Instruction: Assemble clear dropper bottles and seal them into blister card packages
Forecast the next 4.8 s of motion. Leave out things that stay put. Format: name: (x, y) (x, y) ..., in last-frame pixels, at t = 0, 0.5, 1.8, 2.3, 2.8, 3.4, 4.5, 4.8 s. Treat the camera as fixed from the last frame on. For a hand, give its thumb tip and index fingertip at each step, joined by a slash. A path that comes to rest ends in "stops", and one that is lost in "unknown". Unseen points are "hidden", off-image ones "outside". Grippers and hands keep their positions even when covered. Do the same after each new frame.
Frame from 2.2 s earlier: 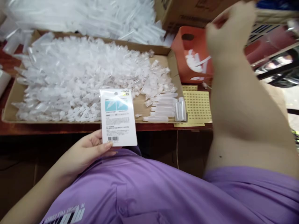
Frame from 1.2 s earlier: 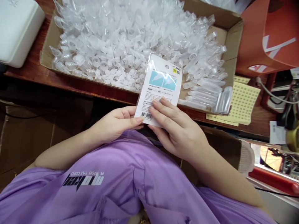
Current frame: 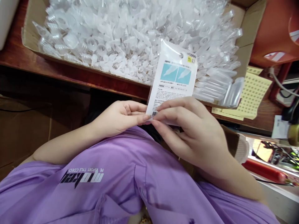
blister card package: (173, 82) (173, 79) (175, 80) (176, 78) (172, 76) (163, 80) (147, 89) (142, 94)
left hand: (160, 122)/(160, 114) (155, 117)/(154, 117) (154, 123)/(153, 117) (154, 119)/(150, 116) (156, 107)/(152, 107) (154, 116)/(152, 111) (151, 115)/(151, 111) (144, 118)/(146, 115)
right hand: (153, 121)/(153, 120) (153, 109)/(154, 112) (155, 108)/(157, 111) (152, 104)/(156, 108) (192, 138)/(192, 117) (172, 124)/(173, 123) (168, 116)/(163, 123) (162, 123)/(160, 125)

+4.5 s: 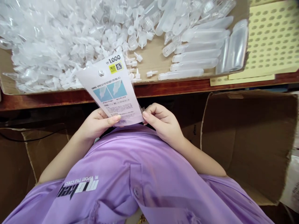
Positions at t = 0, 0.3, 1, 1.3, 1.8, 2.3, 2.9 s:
blister card package: (112, 92) (110, 98) (125, 108) (132, 106) hidden hidden hidden
left hand: (124, 116)/(127, 110) (120, 121)/(125, 116) (114, 137)/(124, 126) (108, 136)/(126, 106) unknown
right hand: (142, 112)/(147, 119) (137, 121)/(142, 122) (138, 137)/(139, 137) (156, 143)/(154, 143) unknown

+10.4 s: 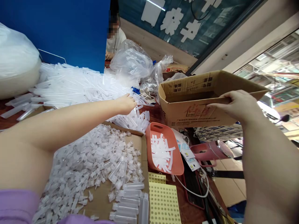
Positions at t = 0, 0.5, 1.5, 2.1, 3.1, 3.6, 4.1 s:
deep brown cardboard box: (206, 100) (195, 97) hidden (180, 104) (177, 106) (171, 115) (171, 115)
left hand: (130, 108)/(134, 107) (123, 109)/(127, 110) (107, 100)/(116, 98) (110, 99)/(116, 97) (64, 111)/(74, 106) (17, 154)/(32, 142) (30, 188)/(51, 171)
right hand: (206, 104)/(220, 100) (197, 102)/(208, 96) unknown

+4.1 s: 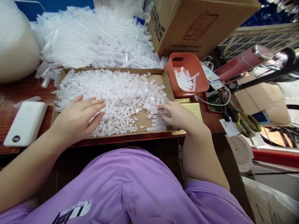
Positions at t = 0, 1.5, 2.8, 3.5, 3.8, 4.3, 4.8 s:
clear dropper bottle: hidden (114, 121) (111, 124) (124, 124) (120, 125) (121, 129) (118, 117)
clear dropper bottle: hidden (127, 125) (117, 123) (130, 125) (127, 123) (126, 126) (123, 118)
white dropper nozzle tip: hidden hidden hidden (133, 118) (132, 115) (131, 120) (128, 111)
left hand: (102, 111)/(106, 105) (122, 128)/(119, 110) (119, 120)/(123, 119) (132, 131)/(133, 133) (131, 129)/(122, 137) (128, 130)/(127, 135) (129, 123)/(124, 130)
right hand: (163, 113)/(158, 111) (127, 124)/(132, 115) (141, 127)/(142, 128) (139, 115)/(132, 120) (134, 112)/(134, 114) (132, 116)/(134, 120) (135, 110)/(134, 110)

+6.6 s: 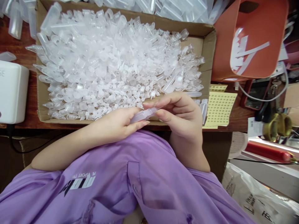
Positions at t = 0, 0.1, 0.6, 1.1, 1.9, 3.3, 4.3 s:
clear dropper bottle: (142, 116) (141, 116) (141, 116) (114, 96) (116, 103) (129, 112) (137, 114)
clear dropper bottle: hidden hidden hidden (123, 99) (127, 105) (141, 116) (143, 110)
white dropper nozzle tip: hidden hidden hidden (129, 85) (134, 96) hidden hidden
white dropper nozzle tip: (154, 111) (154, 111) (150, 113) (118, 84) (121, 90) (143, 106) (153, 111)
clear pointed bottle cap: hidden hidden hidden hidden (156, 90) (153, 114) hidden
left hand: (150, 122)/(145, 120) (150, 122)/(145, 121) (149, 122)/(143, 124) (135, 95)/(137, 99) (136, 105)/(138, 108) (143, 124)/(139, 121) (136, 117)/(145, 111)
right hand: (155, 111)/(158, 106) (156, 112)/(158, 108) (149, 113)/(153, 112) (158, 94)/(154, 92) (152, 96)/(149, 85) (146, 117)/(144, 117) (155, 108)/(144, 108)

